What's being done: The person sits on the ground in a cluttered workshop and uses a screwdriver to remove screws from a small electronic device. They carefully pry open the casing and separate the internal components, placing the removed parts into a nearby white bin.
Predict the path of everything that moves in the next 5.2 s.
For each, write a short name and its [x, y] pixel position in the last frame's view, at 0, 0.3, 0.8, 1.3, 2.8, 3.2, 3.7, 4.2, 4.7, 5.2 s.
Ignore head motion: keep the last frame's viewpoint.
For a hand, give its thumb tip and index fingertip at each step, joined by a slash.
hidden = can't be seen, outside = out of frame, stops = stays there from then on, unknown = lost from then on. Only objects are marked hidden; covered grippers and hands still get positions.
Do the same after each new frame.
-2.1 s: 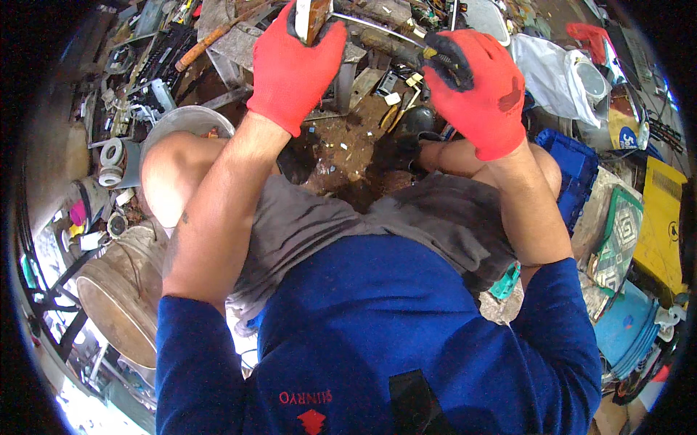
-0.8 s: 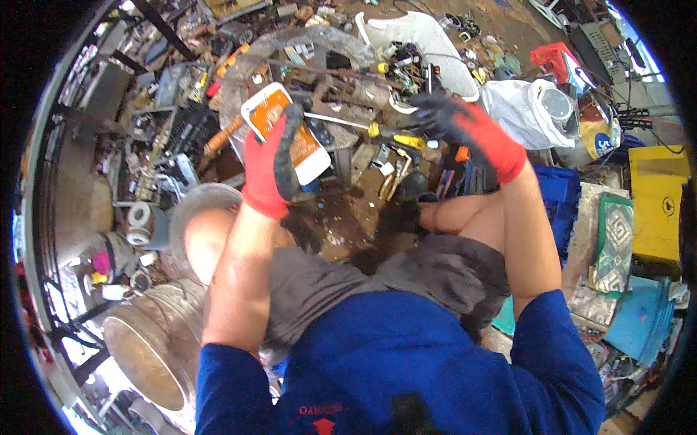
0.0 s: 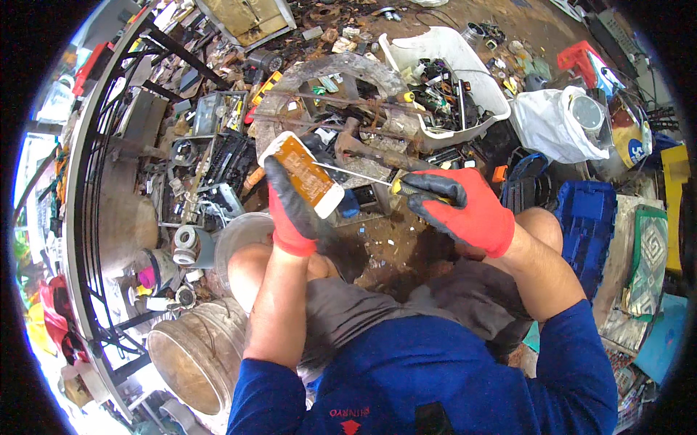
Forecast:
white smartphone body: [302, 174] [300, 177] [306, 176] [307, 174] [325, 181] [326, 182] [330, 176] [324, 179] stops
orange phone screen panel: [303, 172] [301, 174] [302, 170] [302, 167] [327, 181] [329, 181] [334, 177] [328, 179] stops
yellow and black screwdriver: [396, 186] [390, 193] [394, 190] [395, 190] [409, 195] [409, 195] [415, 189] [408, 188] [406, 180] [405, 181]
left hand: [272, 165]/[300, 149] [272, 165]/[299, 149] [323, 180]/[312, 154] [324, 177]/[312, 157] [352, 191]/[327, 157] [355, 191]/[328, 157] [360, 186]/[335, 158] [355, 186]/[329, 158] [352, 179]/[325, 155] [352, 183]/[330, 161]
right hand: [421, 207]/[409, 182] [414, 215]/[405, 189] [416, 212]/[405, 185] [417, 208]/[407, 186] [425, 207]/[418, 193] [425, 217]/[420, 183] [427, 193]/[420, 192] [421, 209]/[417, 181] [417, 189]/[412, 168] [416, 201]/[411, 170]

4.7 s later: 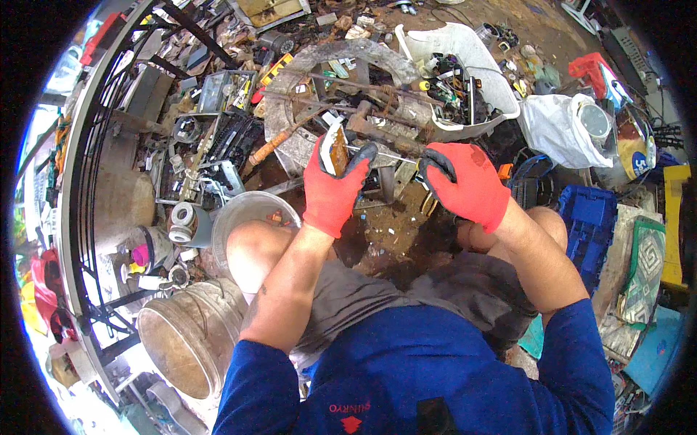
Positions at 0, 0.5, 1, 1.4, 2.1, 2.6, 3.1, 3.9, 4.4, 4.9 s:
white smartphone body: [334, 152] [334, 157] [332, 152] [335, 161] [333, 159] [330, 154] [337, 152] [349, 152] [345, 149] [351, 153]
orange phone screen panel: [338, 152] [337, 156] [335, 151] [339, 162] [336, 160] [334, 154] [340, 152] [354, 153] [347, 148] [354, 153]
yellow and black screwdriver: [421, 164] [421, 164] [426, 162] [427, 178] [423, 174] [421, 165] [426, 162] [428, 160] [424, 166] [432, 162]
left hand: [366, 160]/[340, 134] [366, 163]/[345, 140] [361, 159]/[339, 132] [368, 172]/[344, 138] [365, 167]/[342, 136] [362, 163]/[338, 134] [367, 160]/[346, 133] [377, 163]/[352, 135] [365, 157]/[352, 137] [376, 165]/[357, 138]
right hand: [432, 174]/[428, 153] [430, 185]/[428, 154] [443, 160]/[425, 161] [438, 175]/[430, 196] [436, 192]/[434, 165] [433, 184]/[430, 153] [434, 180]/[434, 151] [431, 170]/[427, 143] [428, 179]/[415, 148] [443, 163]/[441, 151]

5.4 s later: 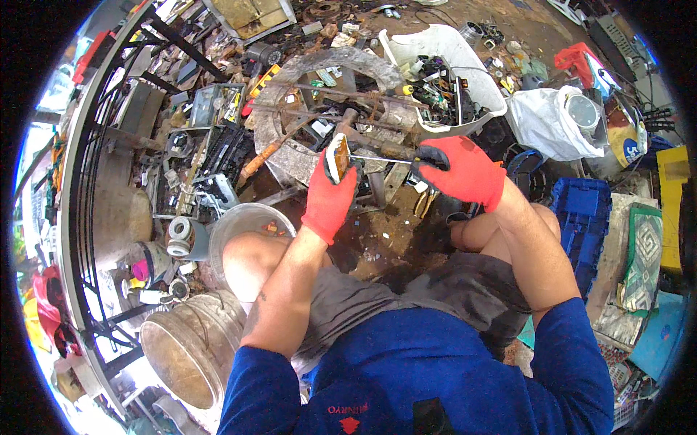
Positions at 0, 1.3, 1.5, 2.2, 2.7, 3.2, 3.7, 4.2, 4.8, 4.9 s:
white smartphone body: [338, 160] [348, 170] [349, 175] [366, 187] [344, 151] [336, 177] [300, 165] [300, 167] [311, 165] [314, 166]
orange phone screen panel: [341, 159] [347, 161] [348, 166] [366, 181] [352, 177] [337, 173] [298, 159] [297, 162] [310, 160] [314, 161]
yellow and black screwdriver: [417, 163] [401, 165] [404, 163] [397, 171] [405, 165] [405, 172] [381, 154] [372, 143] [359, 182] [360, 183]
left hand: [353, 169]/[340, 148] [362, 171]/[357, 157] [364, 174]/[363, 159] [370, 175]/[380, 161] [327, 150]/[350, 145] [327, 151]/[350, 151] [260, 139]/[293, 129] [257, 141]/[298, 128] [270, 139]/[312, 127] [274, 138]/[316, 128]
right hand: [424, 174]/[422, 156] [407, 169]/[406, 158] [403, 171]/[399, 153] [384, 180]/[382, 157] [393, 163]/[387, 159] [389, 176]/[385, 173] [375, 161]/[379, 145] [366, 150]/[370, 132] [379, 201]/[360, 173] [379, 202]/[361, 175]

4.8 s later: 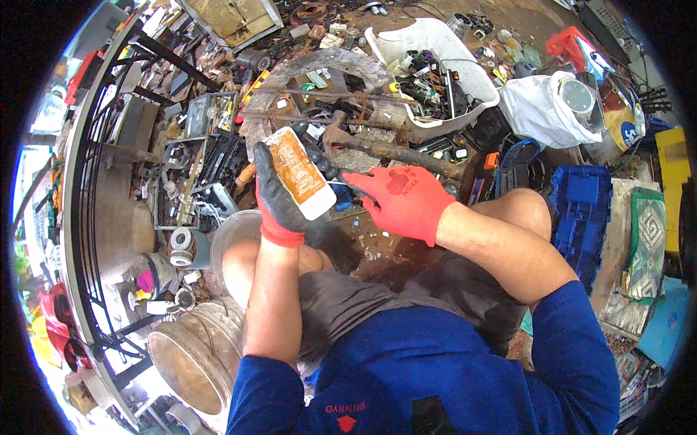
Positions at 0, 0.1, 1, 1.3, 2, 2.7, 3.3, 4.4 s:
white smartphone body: [298, 172] [301, 172] [321, 178] [317, 173] [318, 162] [357, 130] [348, 121] [277, 94]
orange phone screen panel: [296, 167] [300, 167] [322, 173] [311, 170] [320, 168] [332, 146] [160, 399] hidden
yellow and black screwdriver: [348, 185] [350, 185] [363, 189] [359, 187] [355, 162] hidden hidden [503, 111]
left hand: [257, 149]/[297, 133] [260, 148]/[301, 134] [289, 153]/[327, 147] [277, 147]/[317, 134] [296, 149]/[318, 140] [300, 116]/[331, 105] [295, 124]/[314, 117] [269, 66]/[282, 64]
right hand: [369, 202]/[349, 176] [371, 203]/[350, 177] [373, 197]/[363, 181] [364, 196]/[355, 184] [351, 177]/[347, 162] [394, 141]/[383, 130] [168, 316]/[152, 294] [506, 77]/[489, 70]

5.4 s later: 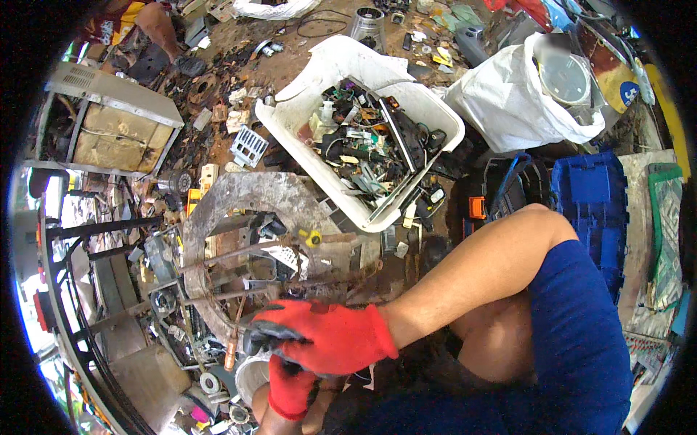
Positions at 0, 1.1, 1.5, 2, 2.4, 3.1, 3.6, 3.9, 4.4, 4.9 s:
yellow and black screwdriver: hidden [264, 340] [243, 321] [235, 332] [245, 322] [232, 351] [232, 346] [236, 348] [235, 341] [253, 362]
curved gray cable: hidden [407, 36] [300, 29] [283, 237] outside hidden hidden hidden hidden hidden
long black assembly with white gears: [401, 135] [401, 135] [401, 135] [401, 135] [401, 135] [401, 135] [378, 121] [358, 113] [247, 338] outside
left hand: [312, 365]/[290, 328] [268, 351]/[259, 329] [250, 329]/[255, 324] [244, 334]/[252, 323] [255, 324]/[264, 314] [237, 351]/[248, 340] [234, 347]/[250, 337] [241, 348]/[250, 336] [242, 340]/[257, 336] [268, 368]/[275, 346]
right hand: [281, 346]/[254, 325] [481, 47]/[473, 27] [453, 24]/[434, 3] [403, 220]/[374, 198] outside [387, 133]/[392, 123] [372, 121]/[380, 114] [375, 97]/[348, 102] [292, 228]/[247, 207] [292, 349]/[255, 336]

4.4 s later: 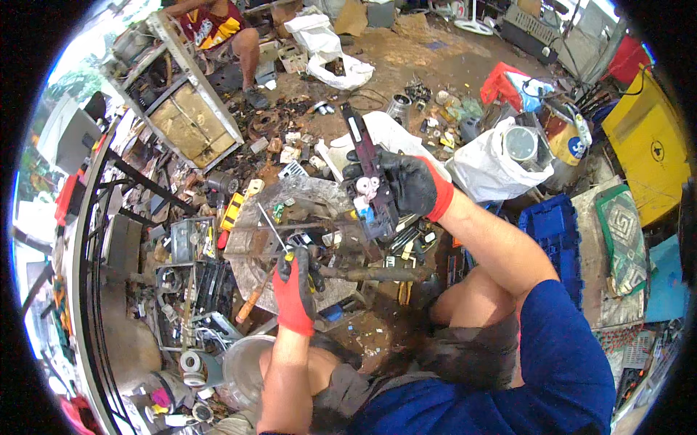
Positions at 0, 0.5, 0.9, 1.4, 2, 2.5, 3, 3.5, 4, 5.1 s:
yellow and black screwdriver: [290, 257] [303, 267] [317, 266] [312, 262] [294, 262] [295, 267] [280, 266] [268, 270] [267, 272] [256, 288]
long black assembly with white gears: [368, 174] [356, 250] [348, 257] [343, 241] [334, 253] [322, 263] [296, 254] [282, 256] [281, 260] [298, 268]
left hand: [297, 255]/[307, 258] [315, 269]/[323, 259] [339, 271]/[336, 263] [331, 266]/[330, 263] [310, 262]/[313, 254] [315, 268]/[316, 255] [290, 267]/[288, 255] [283, 263]/[285, 255] [283, 264]/[286, 256] [245, 275]/[256, 262]
right hand: [377, 167]/[357, 159] [366, 211]/[345, 207] [359, 219]/[334, 209] [357, 226]/[337, 214] [355, 257]/[334, 239] [345, 260]/[324, 249] [336, 267]/[332, 247] [329, 297]/[324, 272] [337, 268]/[335, 239] [333, 264]/[320, 255]

